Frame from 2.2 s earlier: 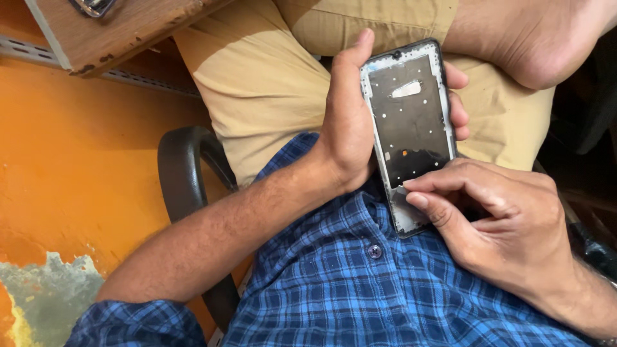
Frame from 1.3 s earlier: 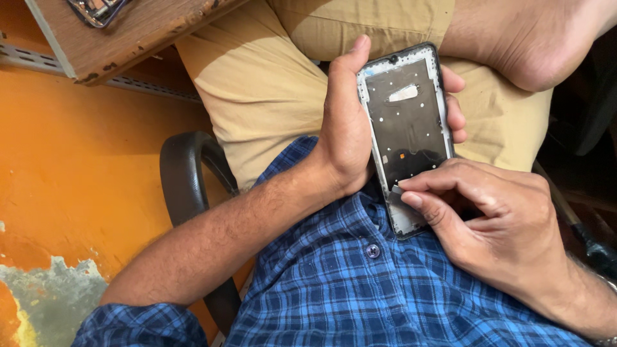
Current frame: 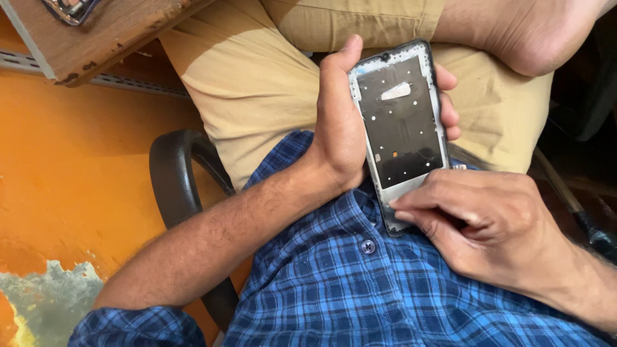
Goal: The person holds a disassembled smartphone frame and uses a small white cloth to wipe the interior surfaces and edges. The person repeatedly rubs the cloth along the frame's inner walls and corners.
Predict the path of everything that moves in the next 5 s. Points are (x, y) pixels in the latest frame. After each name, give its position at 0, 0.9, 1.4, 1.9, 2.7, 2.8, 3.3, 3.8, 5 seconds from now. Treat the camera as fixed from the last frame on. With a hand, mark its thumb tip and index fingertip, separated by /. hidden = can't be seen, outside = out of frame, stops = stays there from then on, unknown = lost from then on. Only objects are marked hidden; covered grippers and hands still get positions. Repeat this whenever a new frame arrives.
disassembled smartphone frame: (401, 137) (408, 141) (402, 141) (399, 144) (393, 144) (391, 143) (395, 135) (415, 228) (419, 166)
small thin gray scraper blade: (391, 211) (393, 231) (395, 230) (420, 218) (467, 195) (473, 192) (558, 78) outside outside
left hand: (352, 36)/(444, 89) (362, 41)/(448, 93) (359, 43)/(443, 92) (353, 42)/(439, 90) (345, 41)/(431, 90) (337, 39)/(427, 82) (254, 49)/(395, 22) (255, 150)/(414, 97) (379, 78)/(500, 92)
right hand: (408, 219)/(405, 209) (431, 240)/(395, 224) (447, 235)/(402, 224) (459, 232)/(414, 218) (509, 218)/(459, 203) (521, 187)/(492, 176) (599, 69)/(551, 86) outside outside

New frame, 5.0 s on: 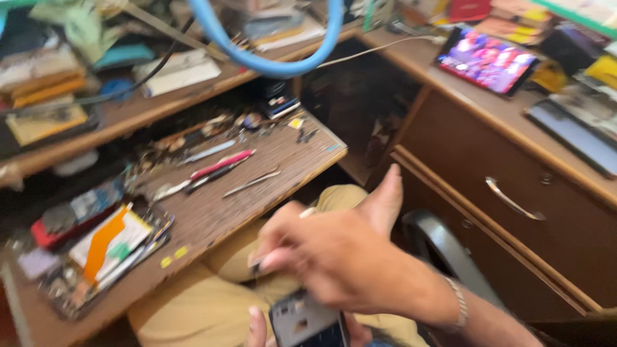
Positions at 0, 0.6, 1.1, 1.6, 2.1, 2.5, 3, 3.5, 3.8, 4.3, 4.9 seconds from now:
disassembled smartphone frame: (310, 330) (313, 317) (313, 320) (313, 322) (317, 324) (322, 325) (316, 322) (321, 324) (321, 323) (321, 323) (324, 327)
small thin gray scraper blade: (256, 269) (286, 303) (273, 298) (272, 299) (270, 304) (278, 313) (284, 343) (284, 311) (284, 312) (284, 308) (287, 314)
left hand: (269, 285)/(333, 271) (266, 271)/(314, 276) (276, 270)/(300, 302) (275, 270)/(302, 305) (281, 274)/(312, 299) (286, 277)/(316, 288) (284, 274)/(333, 278) (285, 273)/(317, 290) (284, 273)/(317, 290) (284, 272)/(317, 291) (289, 275)/(323, 287)
right hand: (278, 265)/(276, 251) (298, 310)/(293, 289) (284, 297)/(282, 284) (283, 296)/(282, 284) (281, 298)/(278, 291) (288, 308)/(284, 299) (289, 330)/(286, 323) (292, 313)/(291, 300) (292, 312)/(290, 300) stops

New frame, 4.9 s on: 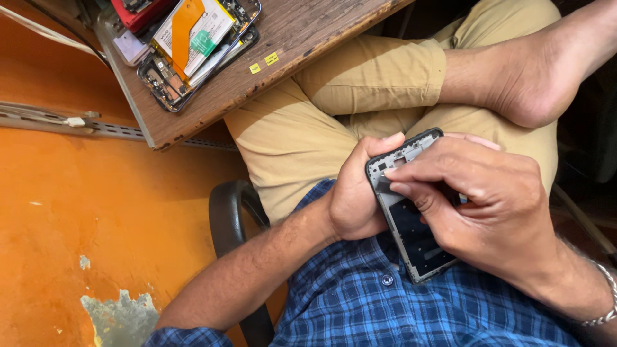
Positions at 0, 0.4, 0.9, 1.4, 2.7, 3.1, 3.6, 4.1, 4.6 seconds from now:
small thin gray scraper blade: (384, 184) (384, 187) (386, 184) (388, 180) (394, 206) (398, 212) (397, 215) (393, 208) (407, 215)
left hand: (393, 131)/(437, 161) (394, 130)/(443, 157) (392, 132)/(442, 152) (392, 132)/(440, 159) (396, 134)/(471, 164) (399, 129)/(477, 161) (395, 123)/(473, 162) (387, 120)/(471, 156) (385, 123)/(468, 153)
right hand: (396, 181)/(395, 170) (396, 190)/(398, 175) (398, 189)/(404, 176) (395, 186)/(403, 173) (401, 205)/(408, 191) (403, 209)/(413, 198) (403, 215)/(413, 203) (406, 217)/(413, 206) (417, 218)/(420, 198)

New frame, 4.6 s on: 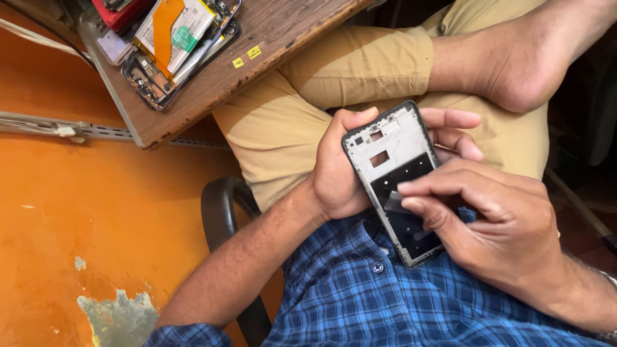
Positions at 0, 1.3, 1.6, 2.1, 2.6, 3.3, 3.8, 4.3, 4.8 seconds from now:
small thin gray scraper blade: (394, 201) (381, 203) (383, 209) (384, 213) (384, 226) (385, 210) stops
right hand: (405, 204)/(406, 183) (395, 208)/(390, 192) (395, 214)/(392, 197) (397, 219)/(392, 203) (398, 229)/(392, 214) (398, 212)/(394, 198) stops

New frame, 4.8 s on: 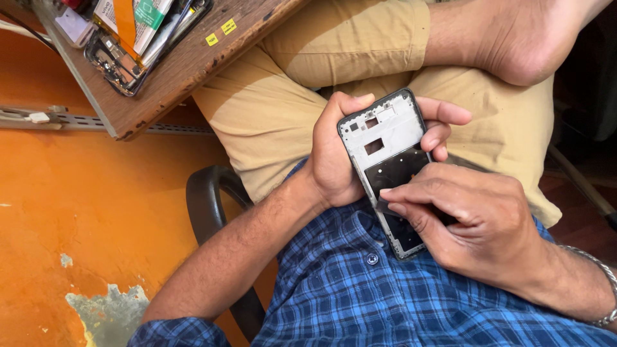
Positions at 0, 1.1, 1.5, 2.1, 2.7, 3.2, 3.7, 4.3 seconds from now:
small thin gray scraper blade: (381, 203) (389, 221) (394, 238) (393, 217) (381, 208) (381, 209) (381, 210) (386, 219)
right hand: (394, 204)/(393, 191) (405, 225)/(396, 210) (416, 242)/(399, 228) (412, 219)/(401, 206) (396, 209)/(391, 193) (396, 210)/(390, 194) (397, 210)/(390, 195) (400, 219)/(393, 205)

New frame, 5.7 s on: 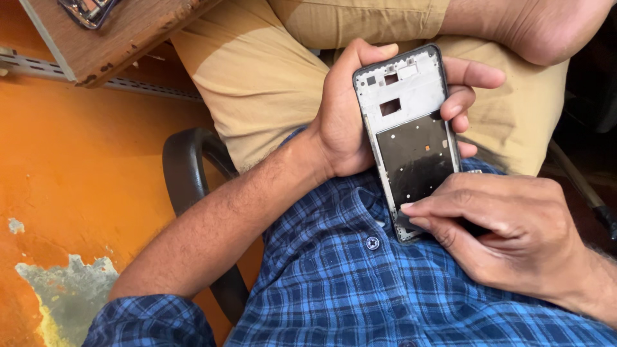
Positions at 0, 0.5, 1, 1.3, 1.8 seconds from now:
small thin gray scraper blade: (403, 219) (402, 219) (401, 222) (399, 228) (398, 235)
right hand: (424, 219)/(413, 206) (424, 220)/(415, 205) (423, 224)/(410, 211) (422, 228)/(408, 216) (440, 245)/(400, 229)

